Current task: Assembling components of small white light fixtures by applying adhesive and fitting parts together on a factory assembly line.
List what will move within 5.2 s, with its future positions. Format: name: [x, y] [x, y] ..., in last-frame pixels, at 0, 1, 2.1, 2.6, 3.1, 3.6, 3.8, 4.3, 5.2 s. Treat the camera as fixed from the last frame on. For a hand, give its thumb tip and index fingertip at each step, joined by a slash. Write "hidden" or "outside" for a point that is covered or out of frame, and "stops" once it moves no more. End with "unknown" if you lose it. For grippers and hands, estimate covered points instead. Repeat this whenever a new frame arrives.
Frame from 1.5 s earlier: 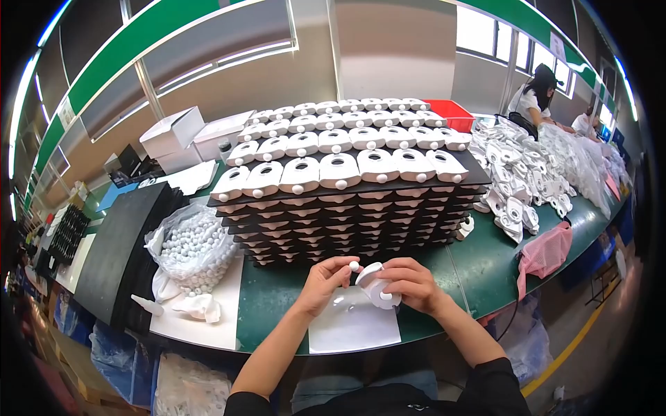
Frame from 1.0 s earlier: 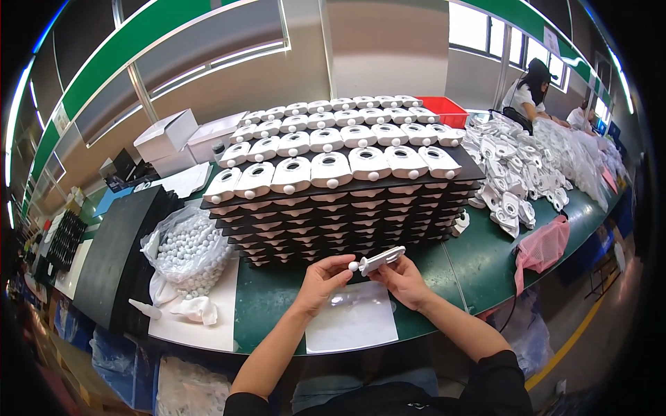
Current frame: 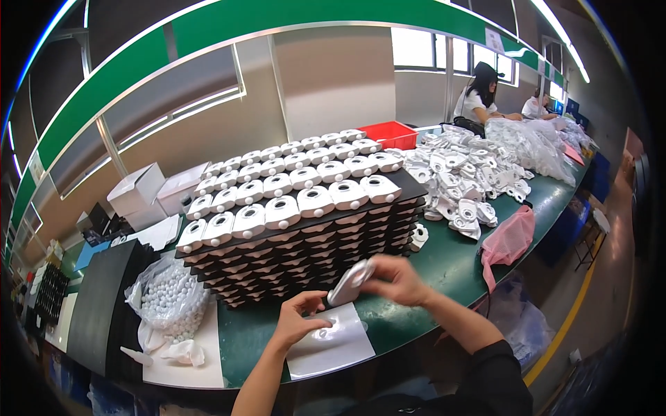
white plastic fixture housing: [351, 283] [403, 180] [401, 178] [401, 178] [401, 178] hidden hidden hidden hidden
small white dome cap: [353, 268] [412, 188] [413, 187] [413, 187] [413, 187] hidden hidden hidden hidden
black divider sheet: [101, 302] [101, 302] [96, 306] [98, 296] [161, 141] [293, 175] [303, 176] [295, 176] [283, 178]
left hand: [332, 325]/[327, 296] [314, 301]/[316, 295] [121, 318]/[95, 311] [117, 325]/[106, 324] [94, 234]/[98, 210] [244, 230]/[246, 208] [230, 233]/[213, 205] [155, 233]/[173, 221] unknown
right hand: [365, 287]/[359, 277] [420, 161]/[409, 169] [430, 237]/[433, 224] [429, 238]/[431, 229] [428, 239]/[430, 231] [431, 239]/[431, 229] [442, 224]/[442, 216] [429, 167]/[414, 156] [470, 204]/[485, 202]

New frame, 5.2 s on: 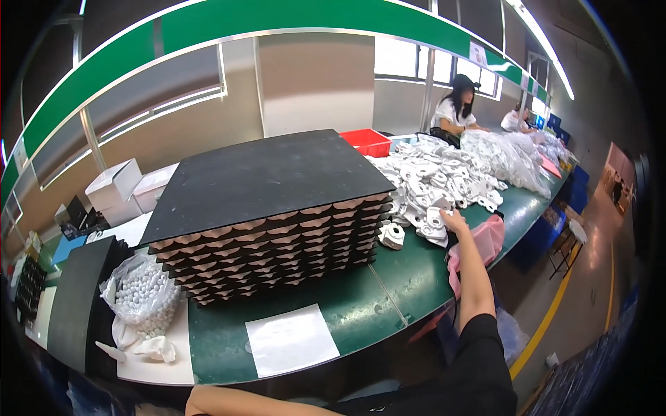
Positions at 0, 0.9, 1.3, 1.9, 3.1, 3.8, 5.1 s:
right hand: [439, 212]/[455, 210] [387, 196]/[384, 171] [375, 210]/[374, 201] [429, 183]/[421, 181] [377, 292]/[382, 286] [366, 295]/[381, 287] [366, 297]/[377, 287]

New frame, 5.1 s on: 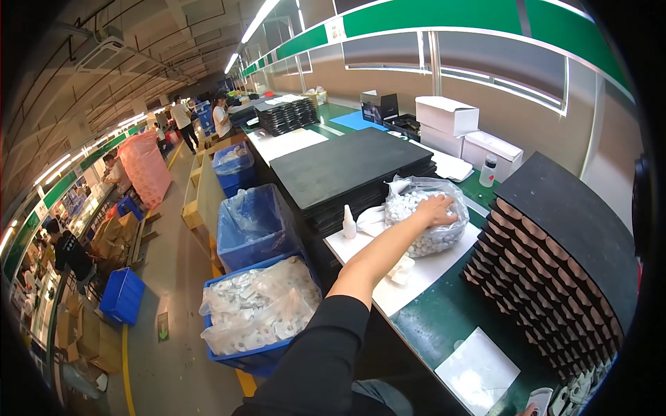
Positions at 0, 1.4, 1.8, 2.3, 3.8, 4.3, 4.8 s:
white plastic fixture housing: [539, 401] [530, 388] [500, 366] [495, 362] [520, 370] [538, 351] [542, 343]
handful of small white dome caps: hidden [460, 309] [506, 334] [503, 330] [511, 331] stops
left hand: [456, 220]/[450, 201] [481, 281]/[486, 286] [526, 322]/[523, 335] [519, 323]/[524, 322] [516, 341]/[522, 335] [516, 349]/[521, 339] [514, 356]/[505, 344]
right hand: [534, 403]/[542, 405] [528, 401]/[537, 394] [506, 374]/[507, 370] [501, 369]/[503, 365] [521, 379]/[528, 375] [536, 357]/[539, 347] [539, 352]/[542, 343]

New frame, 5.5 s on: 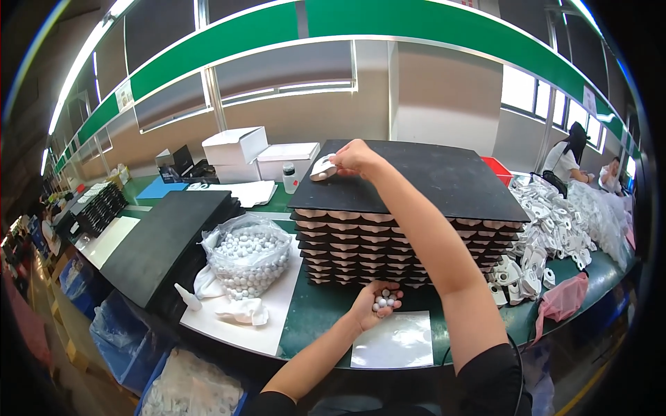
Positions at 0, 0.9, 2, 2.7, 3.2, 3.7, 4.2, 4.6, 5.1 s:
white plastic fixture housing: [497, 295] [495, 295] [404, 319] [400, 325] [429, 305] [421, 308] [429, 288] stops
left hand: [387, 283]/[395, 288] [390, 280]/[398, 288] [390, 283]/[392, 280] [388, 282]/[391, 281] [395, 288]/[399, 286] [399, 293]/[402, 285] [403, 297]/[403, 297] [405, 302]/[403, 301] [421, 312]/[404, 295]
right hand: [328, 159]/[332, 161] [499, 307]/[502, 298] [414, 324]/[411, 320] [410, 327]/[409, 322] [429, 311]/[425, 305] [431, 313]/[431, 308] [430, 293]/[429, 286] [427, 295]/[426, 288] [433, 290]/[433, 283]

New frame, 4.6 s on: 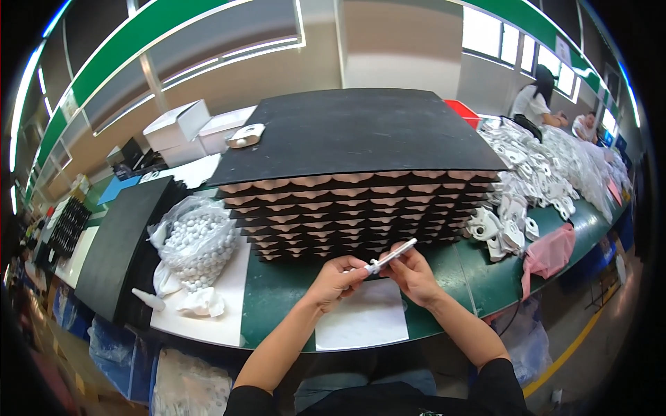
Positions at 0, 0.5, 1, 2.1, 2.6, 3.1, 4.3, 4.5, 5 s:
white plastic fixture housing: [392, 256] [393, 257] [299, 105] [278, 129] stops
white plastic fixture housing: hidden hidden hidden hidden [470, 287] [390, 286] [375, 289] [399, 275] [391, 290]
left hand: [368, 271]/[367, 270] [386, 284]/[364, 265] [365, 259]/[365, 248] [350, 251]/[358, 254] [358, 261]/[365, 257] [354, 259]/[356, 253] [353, 256]/[357, 251] [359, 265]/[362, 259] [366, 269]/[371, 261]
right hand: [393, 261]/[391, 252] [398, 257]/[398, 248] [331, 106]/[331, 83] [517, 208]/[518, 203] [466, 304]/[481, 283] [407, 288]/[404, 284] [382, 291]/[380, 284] [397, 280]/[395, 274] [406, 293]/[405, 292]

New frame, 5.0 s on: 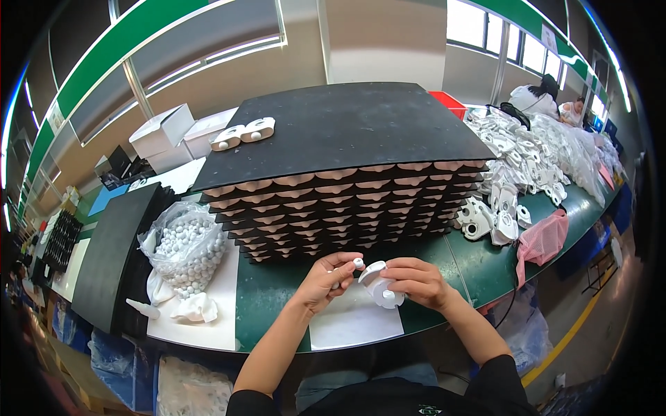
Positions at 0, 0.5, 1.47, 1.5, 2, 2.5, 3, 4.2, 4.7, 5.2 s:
handful of small white dome caps: [337, 281] [337, 270] [334, 267] [336, 266] [325, 275] [331, 270] [327, 275] [327, 269] stops
white plastic fixture housing: [382, 285] [387, 255] [349, 241] [342, 217] [295, 122] stops
white plastic fixture housing: [473, 219] [473, 219] [473, 219] [473, 219] [473, 219] [473, 219] [473, 222] [355, 291] [352, 299] [393, 268]
left hand: [355, 265]/[360, 257] [361, 270]/[360, 258] [358, 275]/[357, 256] [357, 269]/[357, 256] [335, 264]/[341, 246] [332, 247]/[342, 246] [332, 247]/[339, 253] [332, 248]/[338, 248] [337, 251]/[342, 243] [348, 260]/[353, 249]
right hand: [398, 286]/[397, 285] [389, 260]/[385, 253] [369, 236]/[366, 225] [366, 214]/[363, 200] [308, 110]/[312, 113] [485, 131]/[485, 122] [483, 232]/[477, 208] [367, 288]/[365, 285] [366, 293]/[362, 290] [391, 272]/[391, 265]

